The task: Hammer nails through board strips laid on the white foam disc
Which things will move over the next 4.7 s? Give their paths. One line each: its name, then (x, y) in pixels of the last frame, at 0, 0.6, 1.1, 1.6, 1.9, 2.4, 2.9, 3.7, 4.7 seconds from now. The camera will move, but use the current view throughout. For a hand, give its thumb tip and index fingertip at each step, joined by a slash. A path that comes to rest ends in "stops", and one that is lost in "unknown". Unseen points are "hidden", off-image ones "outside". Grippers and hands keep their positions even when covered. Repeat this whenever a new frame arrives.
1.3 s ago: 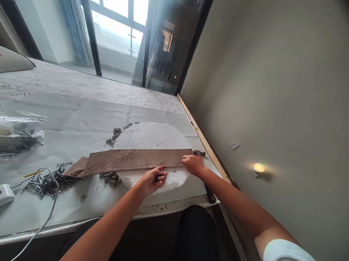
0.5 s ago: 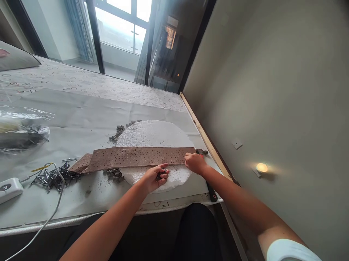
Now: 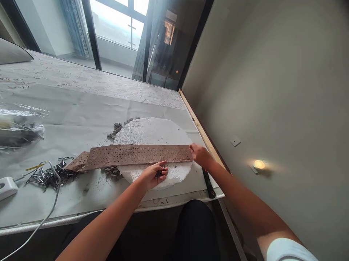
right hand: (190, 150)/(188, 151) (173, 159)/(171, 159) (192, 158)/(192, 162) (192, 159)/(191, 161) (192, 159)/(191, 161) (188, 160)/(190, 157) (186, 161)/(190, 159) (191, 154)/(194, 158) (190, 160)/(191, 161)

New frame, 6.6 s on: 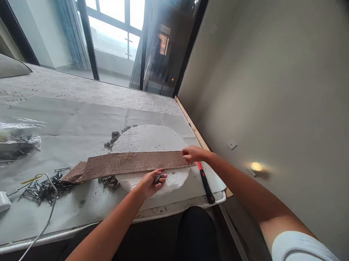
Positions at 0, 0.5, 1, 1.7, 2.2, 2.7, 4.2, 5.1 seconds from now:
right hand: (183, 159)/(183, 162) (169, 166)/(166, 165) unknown

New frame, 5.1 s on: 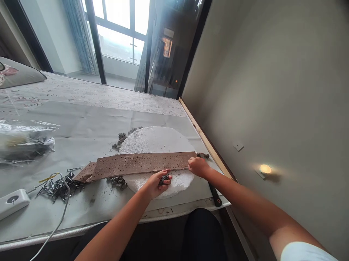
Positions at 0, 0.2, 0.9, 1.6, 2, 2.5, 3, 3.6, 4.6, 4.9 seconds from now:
perforated brown cardboard strip: (141, 163) (141, 163) (141, 163) (141, 163) (141, 163) (141, 163) (150, 161) (174, 165) (174, 172) (172, 169)
left hand: (168, 173)/(170, 170) (168, 173)/(170, 170) (171, 177)/(172, 172) (89, 214)/(91, 208) (86, 204)/(93, 198) (99, 193)/(100, 188) (106, 169)/(107, 167) (129, 165)/(127, 164) (131, 174)/(130, 184) (120, 172)/(120, 171)
right hand: (190, 166)/(191, 167) (190, 165)/(192, 166) (174, 174)/(173, 175) (157, 245)/(151, 241) (164, 237)/(158, 238) (195, 187)/(190, 185) unknown

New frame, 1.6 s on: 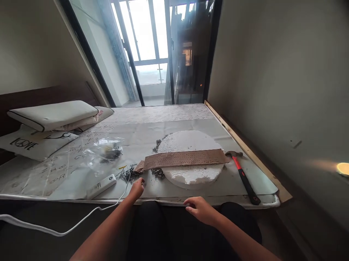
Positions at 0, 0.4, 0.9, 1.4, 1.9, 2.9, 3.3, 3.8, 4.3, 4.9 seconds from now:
perforated brown cardboard strip: (183, 159) (183, 159) (183, 159) (181, 155) (198, 156) (199, 162) (197, 160) (199, 156) (201, 151) (220, 130)
left hand: (146, 186)/(146, 183) (143, 181)/(146, 178) (149, 174)/(150, 172) (151, 160)/(152, 158) (164, 156)/(163, 156) (166, 162)/(166, 169) (160, 162)/(159, 161) unknown
right hand: (187, 208)/(183, 206) (193, 207)/(189, 208) (219, 174)/(214, 173) unknown

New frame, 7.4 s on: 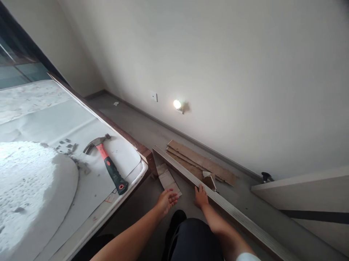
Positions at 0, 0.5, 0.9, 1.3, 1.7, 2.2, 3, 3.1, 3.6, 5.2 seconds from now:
long green and white board strip: (213, 196) (212, 195) (212, 194) (212, 194) (212, 196) (210, 197) (209, 191) (209, 190) (210, 189) hidden
left hand: (172, 191)/(172, 190) (159, 206)/(159, 202) (159, 208)/(158, 204) (158, 210)/(157, 206) (158, 210)/(157, 206) (152, 225)/(153, 218) (150, 214)/(149, 209) (149, 214)/(149, 208) (151, 213)/(151, 207) (151, 215)/(153, 209)
right hand: (194, 198)/(195, 187) (193, 206)/(195, 189) (192, 205)/(195, 191) (191, 203)/(194, 189) (188, 196)/(187, 182) (185, 198)/(186, 188) (191, 177)/(194, 174) stops

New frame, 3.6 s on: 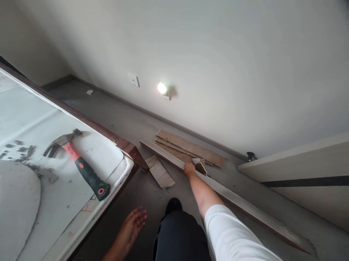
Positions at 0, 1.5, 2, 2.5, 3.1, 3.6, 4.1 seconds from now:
long green and white board strip: (201, 177) hidden hidden (201, 187) (203, 187) (203, 187) (201, 190)
left hand: (142, 214)/(141, 208) (143, 215)/(144, 208) (143, 216)/(144, 208) (142, 215)/(144, 208) (143, 218)/(145, 211) (168, 203)/(174, 196) (181, 198)/(189, 188)

